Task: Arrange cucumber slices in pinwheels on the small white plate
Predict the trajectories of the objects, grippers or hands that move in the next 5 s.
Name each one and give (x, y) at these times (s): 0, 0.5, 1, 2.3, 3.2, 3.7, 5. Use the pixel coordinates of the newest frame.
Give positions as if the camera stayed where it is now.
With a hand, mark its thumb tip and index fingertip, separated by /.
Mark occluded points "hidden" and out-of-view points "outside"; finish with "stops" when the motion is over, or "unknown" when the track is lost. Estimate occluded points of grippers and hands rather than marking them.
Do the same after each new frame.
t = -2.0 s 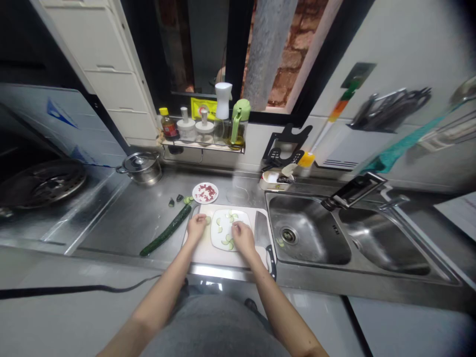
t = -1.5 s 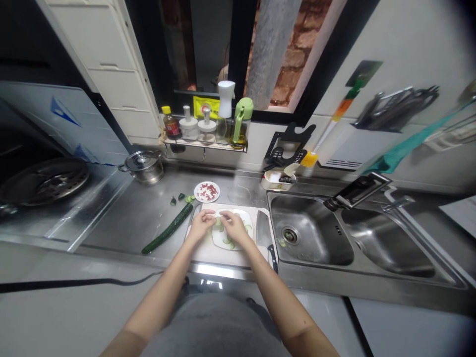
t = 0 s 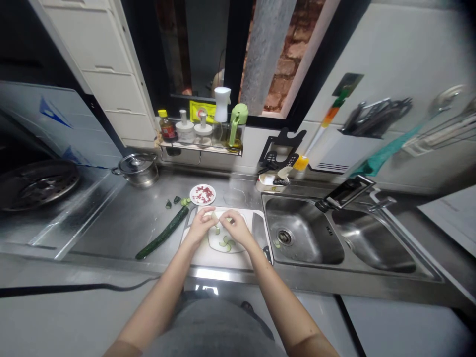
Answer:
left hand: (219, 219)/(215, 209) (218, 219)/(212, 207) (216, 222)/(216, 209) (210, 227)/(212, 223) (211, 227)/(214, 225) (213, 231)/(218, 228) (203, 237)/(205, 234)
right hand: (221, 218)/(221, 221) (221, 218)/(220, 222) (221, 219)/(220, 223) (222, 221)/(221, 224) (221, 222)/(221, 222) (222, 223)/(222, 223) (218, 196)/(217, 198)

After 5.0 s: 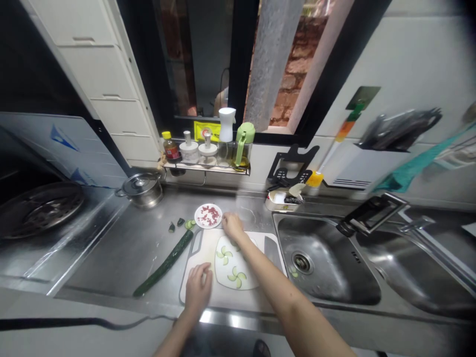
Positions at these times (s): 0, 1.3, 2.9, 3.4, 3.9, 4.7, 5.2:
small cucumber piece: hidden hidden (211, 216) (215, 221) (234, 232) (237, 244) (238, 244)
left hand: (208, 271)/(211, 266) (202, 242)/(202, 239) (206, 219)/(206, 221) (214, 219)/(215, 222) (223, 231)/(223, 230) (235, 242)/(234, 241) (235, 242)/(234, 242)

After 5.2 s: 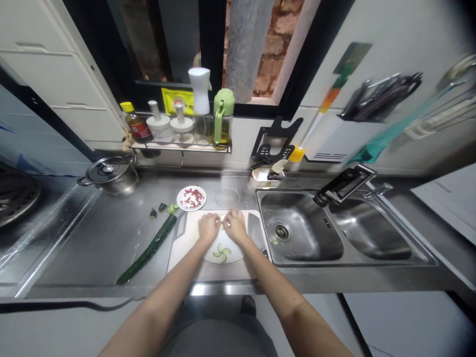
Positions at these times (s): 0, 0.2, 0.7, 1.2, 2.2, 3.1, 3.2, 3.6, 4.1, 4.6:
left hand: (220, 221)/(219, 220) (221, 221)/(219, 220) (220, 221)/(219, 220) (220, 221)/(219, 221) (184, 204)/(185, 204) (192, 203)/(191, 203) (193, 203)/(191, 204) (195, 202)/(194, 205) (197, 197)/(195, 198) (194, 197)/(192, 198)
right hand: (225, 221)/(224, 222) (225, 221)/(224, 222) (226, 220)/(225, 221) (227, 220)/(225, 221) (239, 236)/(237, 238) (240, 236)/(237, 239) (240, 237)/(237, 240) (240, 237)/(237, 240) (239, 236)/(236, 239) (229, 229)/(227, 232)

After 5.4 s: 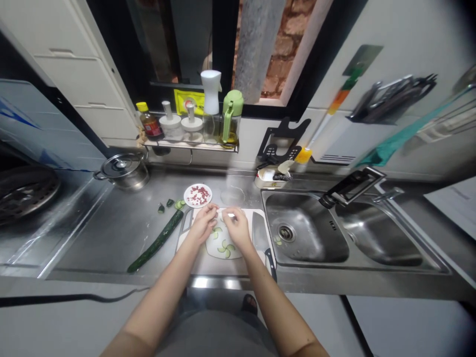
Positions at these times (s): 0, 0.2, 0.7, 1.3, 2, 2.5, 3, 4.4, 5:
small cucumber piece: (218, 210) (220, 210) (226, 215) (235, 227) (237, 229) stops
left hand: (218, 208)/(216, 208) (221, 211)/(220, 212) (225, 216)/(224, 213) (236, 225)/(234, 228) (238, 227)/(237, 230) (234, 227)/(236, 229) (231, 236)/(234, 235) stops
right hand: (225, 213)/(223, 215) (223, 214)/(221, 212) (231, 215)/(229, 218) (239, 226)/(238, 228) (240, 228)/(240, 230) (243, 228)/(243, 232) (243, 231)/(242, 234) (243, 231)/(243, 230) (246, 230)/(245, 229)

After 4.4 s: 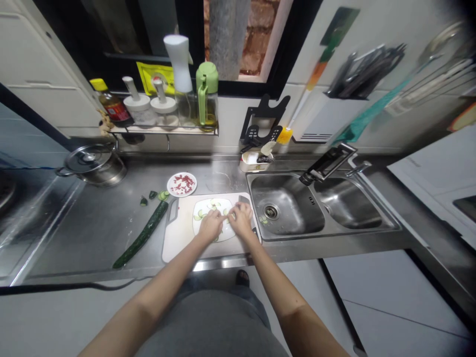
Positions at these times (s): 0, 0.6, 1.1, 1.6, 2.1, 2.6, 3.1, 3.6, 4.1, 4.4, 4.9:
small cucumber piece: hidden hidden hidden hidden hidden hidden hidden hidden (184, 205) (193, 207) (203, 209)
left hand: (220, 222)/(227, 217) (220, 220)/(225, 217) (220, 219)/(227, 216) (220, 220)/(226, 217) (214, 220)/(219, 216) (174, 206)/(177, 204) (178, 206)/(179, 208) (178, 207)/(179, 209) (183, 206)/(185, 206) (194, 206)/(193, 205) (202, 210)/(202, 207)
right hand: (230, 214)/(230, 213) (233, 213)/(232, 212) (231, 214)/(230, 213) (233, 212)/(232, 211) (228, 212)/(226, 212) (225, 218)/(224, 219) (227, 221)/(225, 222) (228, 222)/(226, 223) (225, 221)/(223, 222) (218, 216)/(216, 215) (207, 210)/(206, 211)

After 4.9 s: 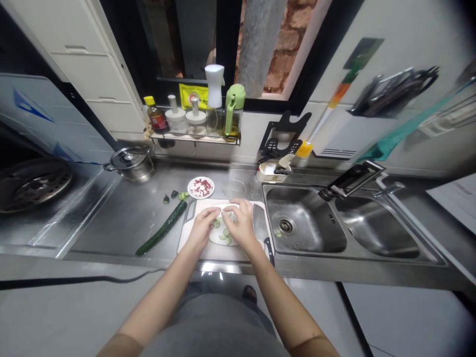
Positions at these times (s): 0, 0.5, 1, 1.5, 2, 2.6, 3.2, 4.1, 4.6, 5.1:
small cucumber piece: (221, 210) (223, 212) (225, 214) (231, 232) (226, 237) stops
left hand: (221, 211)/(220, 209) (222, 213)/(222, 212) (223, 214)/(224, 215) (218, 227)/(218, 227) (219, 237)/(223, 235) (220, 240)/(227, 238) (221, 240)/(228, 238) (221, 240)/(228, 237) (219, 235)/(224, 234) (196, 198)/(197, 196)
right hand: (225, 211)/(224, 212) (227, 212)/(224, 214) (229, 215)/(228, 218) (233, 231)/(233, 234) (230, 234)/(230, 235) (231, 234)/(230, 235) (231, 232)/(230, 233) (232, 231)/(230, 232) (233, 230)/(232, 231) (240, 227)/(237, 229)

